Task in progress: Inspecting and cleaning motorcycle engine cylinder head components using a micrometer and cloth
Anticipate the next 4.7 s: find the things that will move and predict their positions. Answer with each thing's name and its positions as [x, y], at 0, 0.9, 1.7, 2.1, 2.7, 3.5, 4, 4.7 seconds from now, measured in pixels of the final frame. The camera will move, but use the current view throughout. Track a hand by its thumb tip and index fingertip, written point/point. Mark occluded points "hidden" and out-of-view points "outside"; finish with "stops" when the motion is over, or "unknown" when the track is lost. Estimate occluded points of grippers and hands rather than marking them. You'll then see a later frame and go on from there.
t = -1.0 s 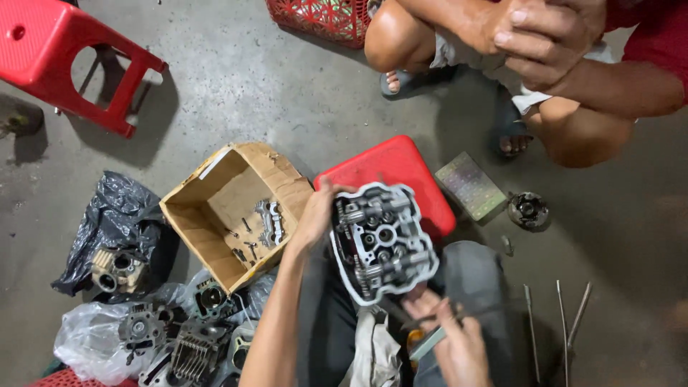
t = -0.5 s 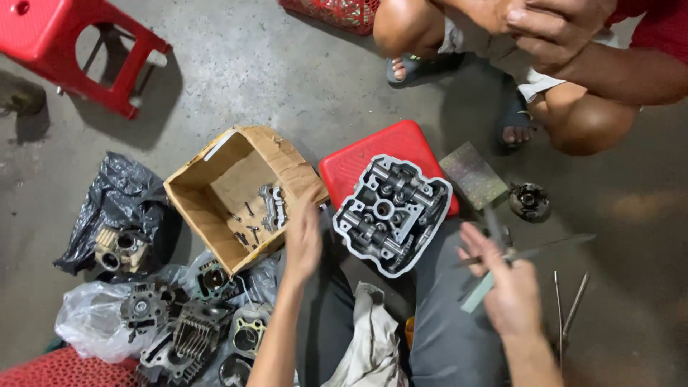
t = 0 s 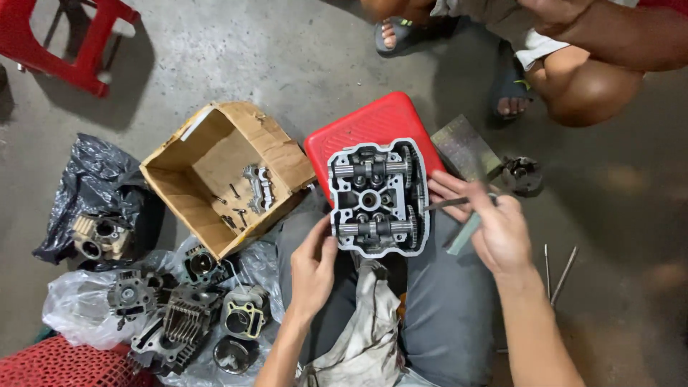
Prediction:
silver cylinder head with camshafts: [377, 199] [406, 213] [396, 215] [379, 204] [354, 195] [359, 190] [358, 187] [361, 183]
metal feeler gauge: [478, 210] [523, 317] [520, 315] [513, 298] [406, 189] [359, 200] [359, 191] [359, 205]
left hand: [332, 237]/[332, 215] [425, 278]/[423, 233] [421, 281]/[416, 231] [356, 248]/[352, 226] [348, 238]/[352, 220] [353, 237]/[353, 232] [353, 226]/[356, 217] [356, 228]/[360, 217]
right hand: [476, 180]/[451, 183] [517, 307]/[506, 317] [514, 309]/[504, 317] [508, 290]/[501, 286] [384, 198]/[382, 187] [371, 203]/[359, 186] [369, 201]/[361, 187] [370, 212]/[361, 206]

